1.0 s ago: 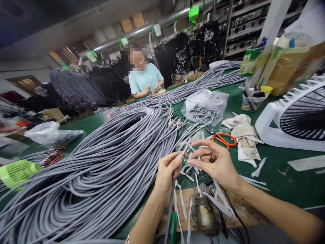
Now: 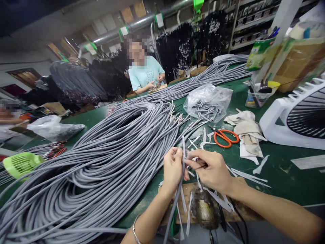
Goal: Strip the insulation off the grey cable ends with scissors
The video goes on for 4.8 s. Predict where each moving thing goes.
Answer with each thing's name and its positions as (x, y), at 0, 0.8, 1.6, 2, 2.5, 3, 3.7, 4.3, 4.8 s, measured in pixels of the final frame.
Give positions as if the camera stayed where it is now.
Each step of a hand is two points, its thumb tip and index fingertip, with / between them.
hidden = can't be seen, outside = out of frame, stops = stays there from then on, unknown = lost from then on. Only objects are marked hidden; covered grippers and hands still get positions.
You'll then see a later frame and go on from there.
grey cable: (179, 190) (174, 181) (165, 196) (159, 217) (162, 199) (175, 153) (188, 159) (193, 161) (182, 154)
thin metal pick: hidden hidden (199, 167) (197, 166) (195, 157) (213, 135) (204, 147) (203, 153) (202, 157)
left hand: (184, 147)/(184, 156) (183, 159)/(176, 144) (182, 152)/(183, 150) (160, 141)/(166, 151) (156, 135)/(175, 140) (182, 162)/(182, 140) (187, 160)/(195, 154) (190, 165)/(197, 160) (181, 155)/(186, 149)
right hand: (188, 160)/(188, 163) (204, 153)/(205, 151) (193, 160)/(187, 162) (194, 160)/(189, 165) (191, 156)/(188, 158) (207, 134)/(203, 131) (193, 146)/(199, 156) (184, 157)/(197, 165) (192, 154)/(193, 164)

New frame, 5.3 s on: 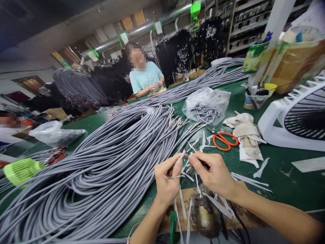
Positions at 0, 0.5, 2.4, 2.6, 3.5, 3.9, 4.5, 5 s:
grey cable: (180, 159) (191, 161) (190, 190) (187, 164) (196, 167) (171, 156) (188, 160) (176, 197)
thin metal pick: (201, 163) hidden hidden hidden (211, 154) (213, 150) (217, 144) (220, 138)
left hand: (181, 161)/(186, 153) (192, 166)/(196, 158) (192, 193)/(201, 188) (185, 165)/(192, 167) (193, 166)/(194, 175) (174, 149)/(178, 158) (191, 161)/(190, 151) (183, 156)/(181, 150)
right hand: (190, 158)/(196, 171) (228, 124)/(230, 141) unknown

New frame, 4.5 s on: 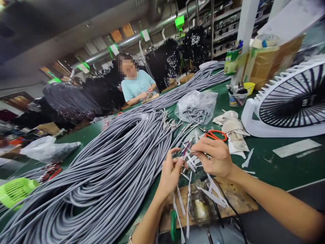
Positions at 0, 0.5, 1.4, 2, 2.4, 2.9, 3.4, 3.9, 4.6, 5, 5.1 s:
grey cable: (180, 157) (172, 192) (178, 169) (170, 188) (188, 162) (171, 171) (174, 170) (174, 174) (174, 163) (179, 162) (176, 163)
orange-handled scissors: (213, 135) (213, 135) (213, 135) (207, 133) (206, 136) (205, 147) (199, 159) (202, 159) (204, 146) (199, 147) (197, 147)
thin metal pick: (204, 139) (206, 135) (189, 144) hidden hidden hidden hidden hidden hidden hidden hidden
left hand: (184, 158)/(183, 150) (175, 154)/(174, 149) (183, 164)/(178, 161) (177, 145)/(174, 152) (191, 162)/(191, 162) (171, 162)/(178, 165) (175, 169)/(184, 175) (172, 167)/(183, 172) (177, 160)/(180, 154) (178, 154)/(184, 164) (174, 152)/(181, 158)
right hand: (195, 148)/(192, 153) (198, 135)/(199, 141) (190, 146)/(192, 148) (209, 134)/(208, 137) (193, 141)/(200, 138) (194, 147)/(198, 143) (195, 163)/(199, 161) (200, 158)/(201, 158) (189, 153)/(197, 150) (183, 152)/(193, 150) (183, 151)/(192, 149)

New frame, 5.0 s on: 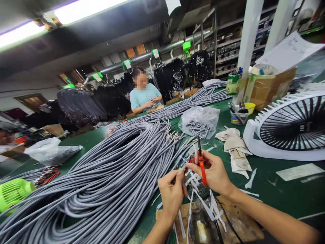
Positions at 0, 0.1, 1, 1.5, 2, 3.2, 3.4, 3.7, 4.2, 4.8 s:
grey cable: (182, 176) (179, 177) (180, 173) (166, 197) (166, 219) hidden hidden hidden hidden hidden
grey cable: hidden hidden hidden hidden hidden (155, 199) (149, 205) (130, 234) outside (169, 202)
orange-handled scissors: (202, 163) (200, 162) (204, 159) (200, 168) (196, 176) (220, 156) stops
left hand: (182, 168)/(187, 179) (177, 166)/(184, 172) (188, 168)/(185, 171) (172, 174)/(171, 176) (176, 175)/(181, 182) outside/(147, 241) (145, 209)/(145, 204) (129, 239)/(126, 238) outside (182, 168)/(182, 165)
right hand: (186, 167)/(196, 165) (187, 166)/(195, 164) (191, 163)/(196, 160) (190, 169)/(197, 170) (189, 175)/(195, 177) (203, 165)/(203, 168) (204, 160)/(201, 159) (200, 155)/(199, 156) (184, 175)/(183, 174) (193, 152)/(195, 157)

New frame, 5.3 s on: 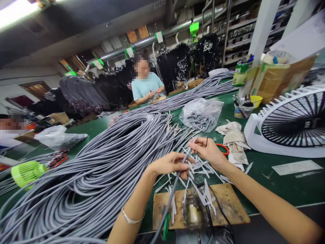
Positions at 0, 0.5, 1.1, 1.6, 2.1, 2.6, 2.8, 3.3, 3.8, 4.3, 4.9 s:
grey cable: (174, 188) (179, 164) (171, 163) (176, 168) (170, 169) (173, 170) (173, 171) (165, 200) (175, 169) (165, 202) (164, 206)
thin metal pick: (207, 142) (206, 147) (193, 162) (194, 162) (194, 165) (194, 164) (193, 170) (193, 165) (192, 170) (194, 163) (194, 164)
left hand: (191, 170)/(195, 167) (182, 164)/(187, 163) (176, 161)/(178, 157) (181, 164)/(183, 161) (176, 165)/(178, 160) (179, 167)/(180, 160) (179, 166)/(181, 161) (177, 159)/(180, 161) (181, 162)/(182, 162) (177, 158)/(182, 162) (181, 162)/(185, 166)
right hand: (188, 144)/(190, 148) (185, 147)/(187, 151) (185, 159)/(185, 165) (183, 159)/(187, 170) (185, 162)/(185, 166) (184, 160)/(187, 168) (183, 167)/(184, 174) (184, 159)/(189, 168) (182, 170)/(182, 175) (186, 159)/(188, 163) (184, 160)/(189, 170)

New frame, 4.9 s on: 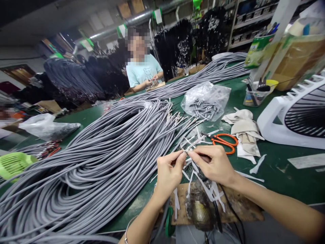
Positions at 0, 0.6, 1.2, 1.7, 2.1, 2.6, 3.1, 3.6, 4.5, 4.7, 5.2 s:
grey cable: (167, 207) (166, 209) (167, 210) (167, 212) (167, 201) (171, 205) (172, 196) (172, 199) (167, 203) (170, 201) (169, 188)
thin metal pick: (203, 157) (204, 158) (206, 159) (203, 162) (202, 158) (202, 164) (202, 158) (203, 157) (199, 161) (202, 163) (194, 151)
left hand: (186, 155)/(190, 159) (180, 152)/(182, 149) (180, 153)/(184, 150) (186, 156)/(189, 157) (179, 147)/(180, 155) (184, 151)/(182, 162) (179, 150)/(181, 159) (184, 153)/(184, 163) (179, 150)/(181, 155) (186, 152)/(187, 161) (173, 143)/(176, 140)
right hand: (190, 153)/(195, 164) (193, 152)/(192, 158) (192, 153)/(193, 160) (191, 155)/(193, 164) (190, 156)/(192, 165) (189, 162)/(189, 170) (191, 151)/(194, 160) (188, 154)/(191, 165) (187, 157)/(188, 166) (190, 156)/(189, 163) (179, 158)/(187, 149)

